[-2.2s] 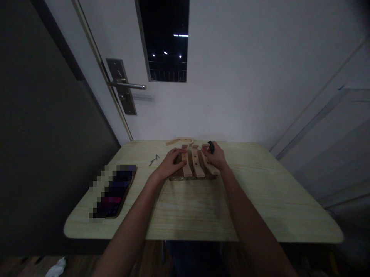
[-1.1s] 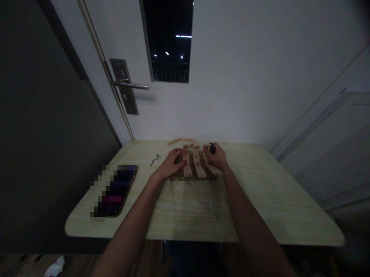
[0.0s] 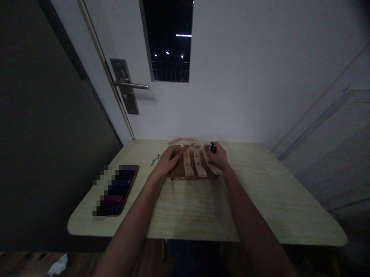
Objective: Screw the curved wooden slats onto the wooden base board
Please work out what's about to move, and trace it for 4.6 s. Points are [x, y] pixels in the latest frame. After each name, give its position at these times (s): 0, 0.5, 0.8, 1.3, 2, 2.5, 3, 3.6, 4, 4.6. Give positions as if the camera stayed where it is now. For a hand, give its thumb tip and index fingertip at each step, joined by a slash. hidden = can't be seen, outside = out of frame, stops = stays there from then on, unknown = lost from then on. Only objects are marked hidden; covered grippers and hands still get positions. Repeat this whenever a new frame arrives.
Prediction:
small dark screw: hidden hidden [161, 155] [160, 151] [184, 153] hidden hidden [183, 154] stops
left hand: [180, 152]/[183, 150] [164, 157]/[159, 156] [163, 157]/[162, 155] [161, 152]/[162, 148] [185, 154]/[186, 152] [186, 156]/[189, 154] [188, 157]/[188, 155] [188, 159]/[189, 151] [188, 159]/[188, 152] [185, 155]/[187, 154]

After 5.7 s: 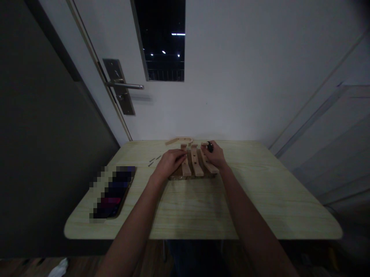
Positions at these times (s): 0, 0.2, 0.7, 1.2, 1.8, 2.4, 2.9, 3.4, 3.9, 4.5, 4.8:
small black screwdriver: [210, 147] [210, 147] [210, 147] [209, 147] [210, 147] [218, 140] [193, 137] [189, 141] [186, 140] stops
right hand: [202, 146]/[205, 148] [202, 146]/[206, 148] [201, 147]/[205, 148] [202, 147]/[206, 148] [202, 147]/[205, 148] [213, 139]/[212, 141] [191, 131]/[196, 129] [186, 136]/[189, 133] [182, 136]/[181, 134] stops

